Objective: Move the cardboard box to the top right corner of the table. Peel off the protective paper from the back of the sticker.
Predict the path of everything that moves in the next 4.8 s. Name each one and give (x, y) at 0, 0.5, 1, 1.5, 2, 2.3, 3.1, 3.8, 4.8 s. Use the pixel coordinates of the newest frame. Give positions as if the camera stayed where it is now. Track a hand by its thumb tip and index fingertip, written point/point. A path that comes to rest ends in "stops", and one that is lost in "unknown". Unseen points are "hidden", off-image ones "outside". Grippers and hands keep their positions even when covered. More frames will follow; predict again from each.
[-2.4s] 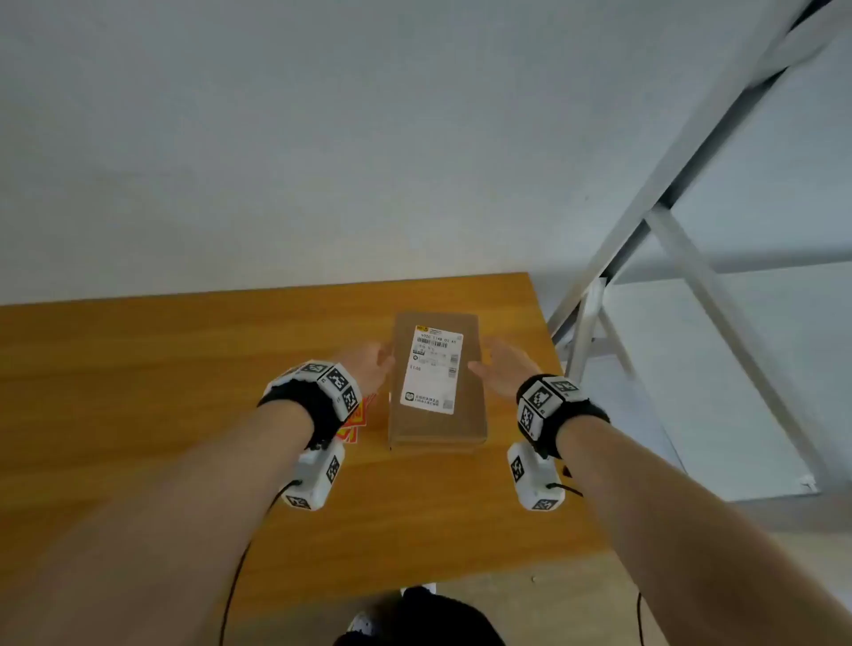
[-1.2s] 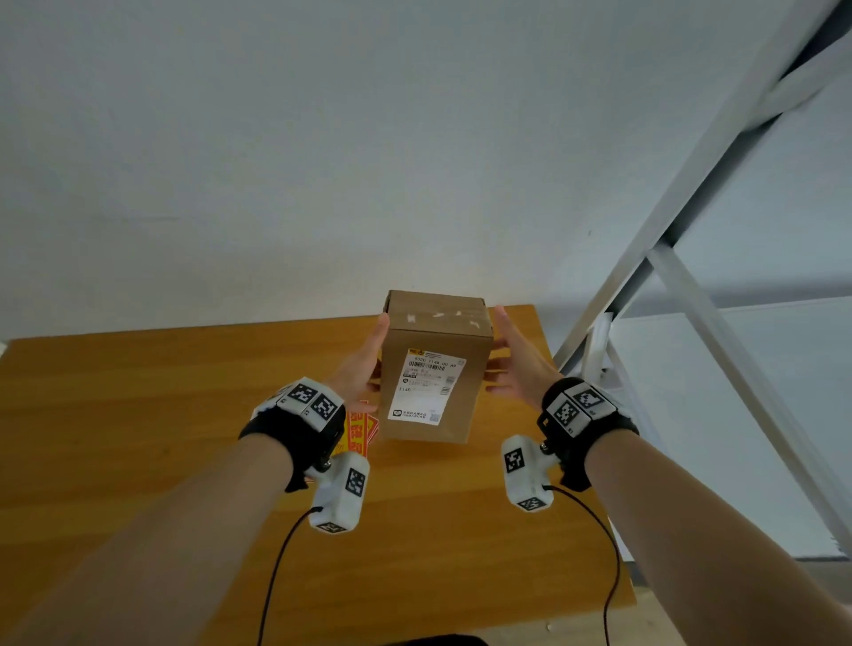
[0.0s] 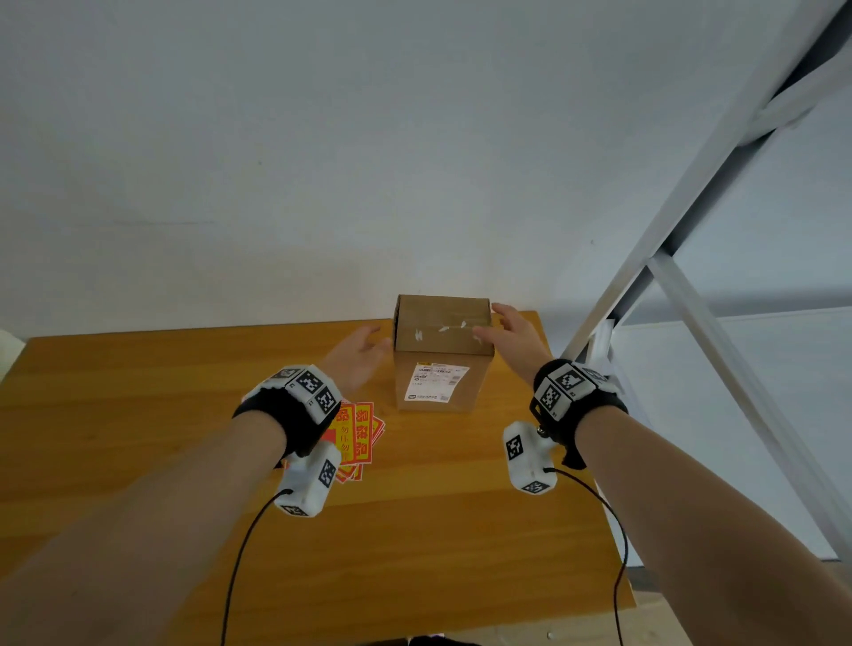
yellow and red fragile sticker: (349, 433) (349, 433) (349, 433) (349, 433) (347, 432) (347, 432) (340, 431) (334, 436) (364, 411)
white sticker backing paper: hidden hidden hidden hidden hidden hidden (328, 437) (321, 441) (312, 449)
left hand: (395, 339)/(382, 323) (287, 346)/(299, 319) (251, 413)/(268, 393) (263, 457)/(279, 439) (272, 454)/(287, 446) (279, 441)/(286, 429) (299, 395)/(300, 415) (298, 407)/(296, 416) (254, 467)/(260, 472)
right hand: (474, 326)/(491, 304) (377, 341)/(380, 304) (308, 414)/(306, 380) (302, 468)/(305, 426) (298, 456)/(302, 439) (307, 433)/(306, 434) (311, 418)/(304, 414) (311, 410)/(311, 411) (349, 382)/(348, 383)

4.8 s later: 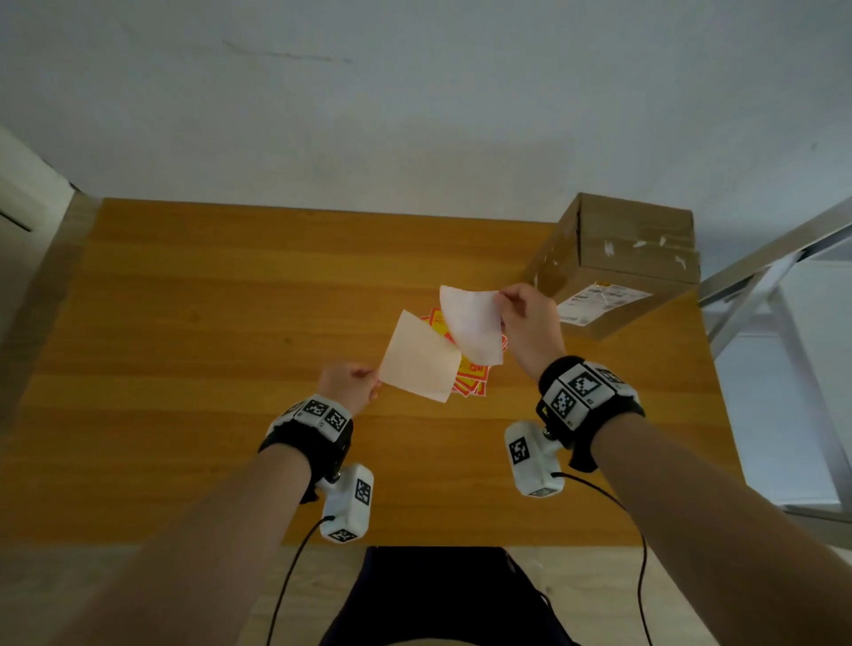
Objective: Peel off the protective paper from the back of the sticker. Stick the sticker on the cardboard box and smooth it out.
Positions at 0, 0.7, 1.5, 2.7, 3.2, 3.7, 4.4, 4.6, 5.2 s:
yellow and red fragile sticker: (473, 324) (477, 311) (508, 228) (652, 218) (631, 223) (629, 232) (633, 231) (630, 233) (625, 239)
white sticker backing paper: (419, 357) (413, 371) (432, 380) stops
left hand: (376, 372)/(379, 377) (407, 334)/(411, 333) (463, 227)/(462, 222) (630, 209)/(630, 217) (611, 206)/(591, 216) (604, 225)/(579, 233) (605, 228)/(595, 242) (607, 227)/(592, 241) (632, 227)/(620, 194)
right hand: (501, 294)/(495, 295) (486, 285)/(481, 287) (483, 270)/(498, 249) (703, 216)/(691, 227) (684, 221)/(677, 236) (679, 229)/(677, 255) (677, 236)/(685, 252) (672, 235)/(675, 249) (658, 226)/(661, 194)

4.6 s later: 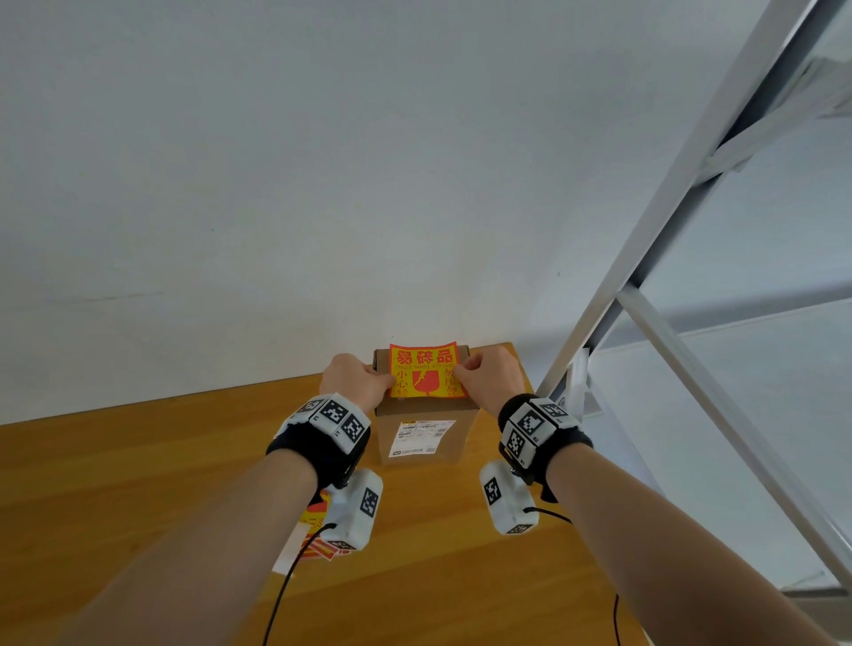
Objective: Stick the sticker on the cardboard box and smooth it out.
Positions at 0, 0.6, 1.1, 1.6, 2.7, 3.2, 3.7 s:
left hand: (398, 374)/(385, 390) (415, 371)/(410, 343) (415, 386)/(409, 346) (410, 404)/(403, 358) (414, 377)/(403, 343) stops
right hand: (454, 368)/(458, 379) (436, 366)/(441, 336) (431, 381)/(437, 341) (422, 406)/(426, 358) (419, 370)/(426, 338) (420, 373)/(428, 340) (433, 381)/(435, 345)

